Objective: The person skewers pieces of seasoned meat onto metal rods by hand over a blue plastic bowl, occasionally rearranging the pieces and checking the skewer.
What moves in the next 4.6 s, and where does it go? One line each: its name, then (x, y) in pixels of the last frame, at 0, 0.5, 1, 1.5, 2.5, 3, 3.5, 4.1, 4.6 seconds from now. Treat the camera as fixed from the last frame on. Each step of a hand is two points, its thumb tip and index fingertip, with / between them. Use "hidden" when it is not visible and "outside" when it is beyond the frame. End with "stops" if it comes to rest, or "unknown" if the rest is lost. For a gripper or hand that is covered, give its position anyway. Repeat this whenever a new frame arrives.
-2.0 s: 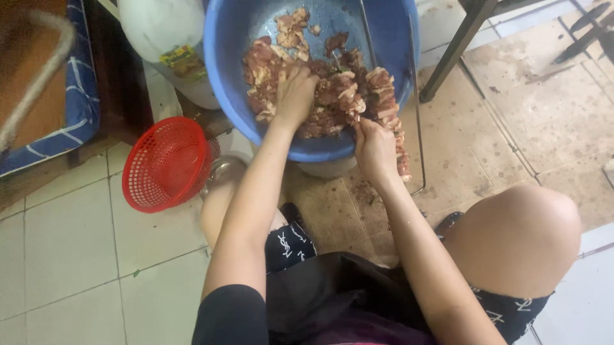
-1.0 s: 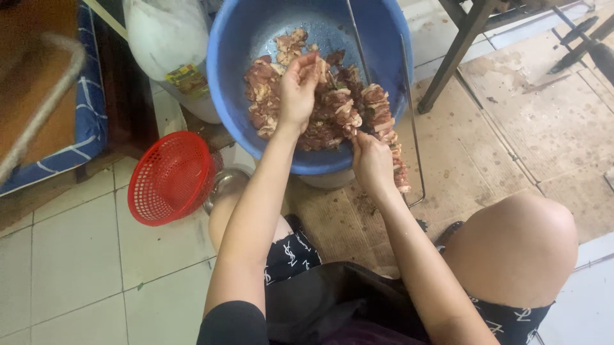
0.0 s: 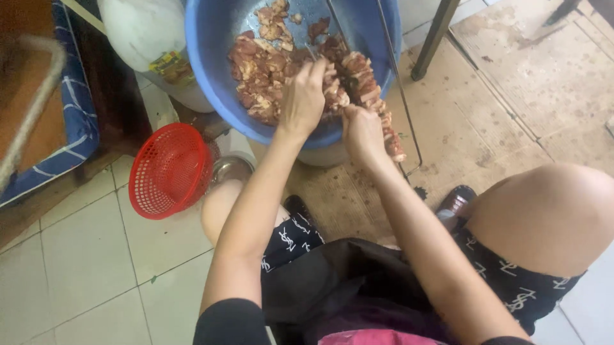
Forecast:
multi-prong metal skewer with meat: (357, 91) (349, 102) (346, 79) (349, 63) (370, 85) (371, 94) (368, 99) (360, 95) (363, 96)
pile of seasoned meat: (269, 79) (269, 79) (269, 79) (269, 79) (285, 94) (281, 94) (251, 98) stops
fatty strip of meat: hidden hidden hidden hidden hidden hidden (275, 65) (285, 57) (300, 51)
left hand: (317, 73)/(324, 59) (300, 64)/(315, 60) (301, 38)/(318, 43) (304, 35)/(312, 24) (278, 101)/(242, 51) (304, 148)/(318, 127) (280, 70)/(270, 57) (288, 63)/(291, 59) (284, 42)/(297, 37)
right hand: (342, 112)/(344, 119) (370, 188)/(397, 159) (357, 158)/(379, 143) (359, 151)/(380, 136) (379, 166)/(397, 156) (374, 163)/(393, 158) (374, 171)/(394, 163) (356, 112)/(360, 97) (336, 83)/(343, 85)

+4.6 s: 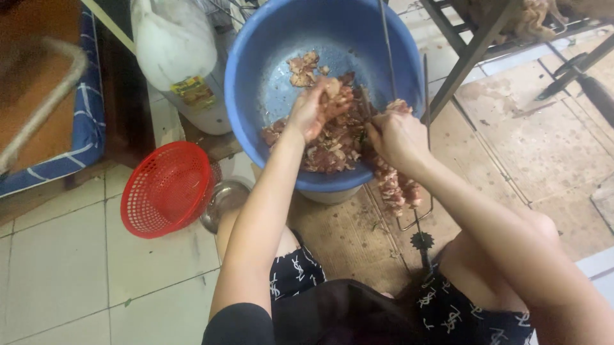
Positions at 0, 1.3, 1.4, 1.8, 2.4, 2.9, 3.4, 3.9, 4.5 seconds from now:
fatty strip of meat: (336, 94) (360, 105) (361, 107) (357, 94) (364, 97) (368, 109) (364, 112) (365, 112) (366, 121)
piece of seasoned meat: hidden hidden hidden hidden hidden hidden (336, 112) (353, 80) (370, 107)
left hand: (324, 83)/(335, 81) (363, 107)/(369, 82) (360, 117)/(362, 89) (346, 82)/(351, 77) (357, 82)/(364, 70) (367, 99)/(367, 90) (342, 126)/(343, 120) (347, 76)/(353, 68) (363, 104)/(374, 94)

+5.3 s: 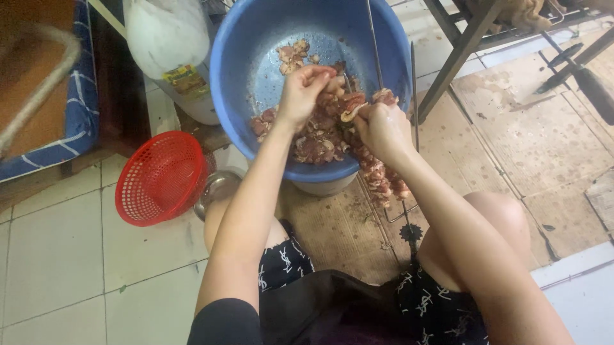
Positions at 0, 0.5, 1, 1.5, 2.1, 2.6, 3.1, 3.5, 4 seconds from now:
multi-prong metal skewer with meat: (382, 137) (380, 136) (381, 136) (380, 135) (380, 136) (378, 139) (384, 140) (404, 142) (551, 170)
piece of seasoned meat: (332, 83) (337, 82) (344, 75) (345, 79) (349, 81) (347, 81) (355, 87) hidden hidden
left hand: (331, 77)/(336, 73) (337, 76)/(340, 62) (345, 68)/(342, 45) (350, 77)/(356, 61) (348, 67)/(355, 67) (336, 73)/(346, 64) (346, 82)/(354, 72) (387, 90)/(389, 87) unknown
right hand: (360, 118)/(360, 121) (357, 118)/(356, 119) (358, 118)/(358, 119) (356, 114)/(358, 118) (356, 115)/(358, 119) (355, 117)/(357, 120) (361, 118)/(360, 122) (393, 112)/(395, 113) (535, 126)/(532, 135)

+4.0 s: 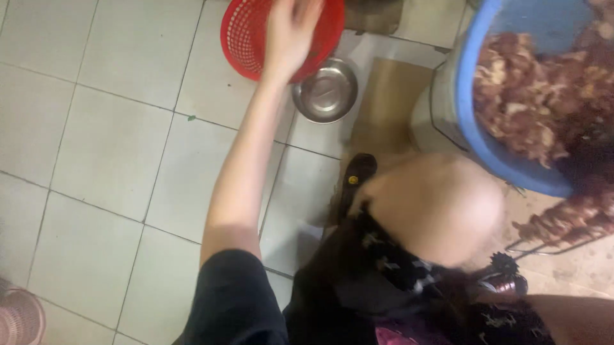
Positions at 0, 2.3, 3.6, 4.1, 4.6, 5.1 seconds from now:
multi-prong metal skewer with meat: (580, 216) hidden (569, 11) (569, 11) (569, 11) (443, 81)
right hand: (573, 163)/(568, 172) (443, 148)/(441, 142) (449, 136)/(447, 132) (471, 148)/(467, 138) (503, 151)/(504, 135) (424, 174)/(430, 171)

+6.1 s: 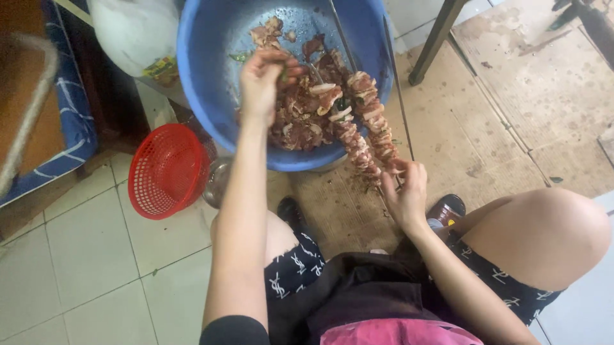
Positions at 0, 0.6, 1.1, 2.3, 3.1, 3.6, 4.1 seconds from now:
single green leaf: (283, 74) (301, 63) hidden (305, 59) (316, 72) (324, 81) (324, 80)
piece of seasoned meat: hidden hidden hidden hidden hidden (286, 93) (282, 64)
left hand: (277, 60)/(282, 52) (294, 62)/(300, 49) (310, 60)/(317, 50) (298, 61)/(299, 49) (307, 72)/(320, 61) (289, 102)/(285, 92) (275, 63)/(281, 58)
right hand: (385, 175)/(398, 164) (380, 181)/(395, 151) (338, 110)/(341, 97) (337, 107)/(342, 103) stops

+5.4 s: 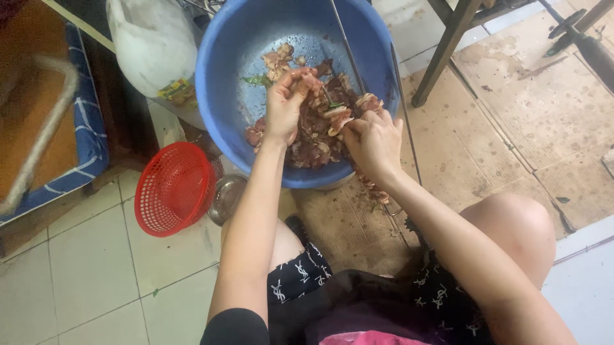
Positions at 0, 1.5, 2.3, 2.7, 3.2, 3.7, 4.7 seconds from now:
multi-prong metal skewer with meat: (366, 137) (360, 136) (355, 109) (346, 100) (343, 99) (340, 95) (356, 102)
piece of seasoned meat: (310, 82) (328, 105) (313, 61) hidden hidden hidden hidden
left hand: (310, 80)/(314, 73) (320, 100)/(334, 99) (300, 75)/(311, 57) (286, 83)/(299, 63) (319, 126)/(321, 105) (265, 86)/(266, 65) (293, 73)/(284, 35)
right hand: (346, 130)/(350, 126) (387, 215)/(408, 205) (369, 192)/(389, 177) (362, 189)/(388, 165) (360, 185)/(384, 165) (362, 186)/(387, 167) (390, 182)/(399, 169)

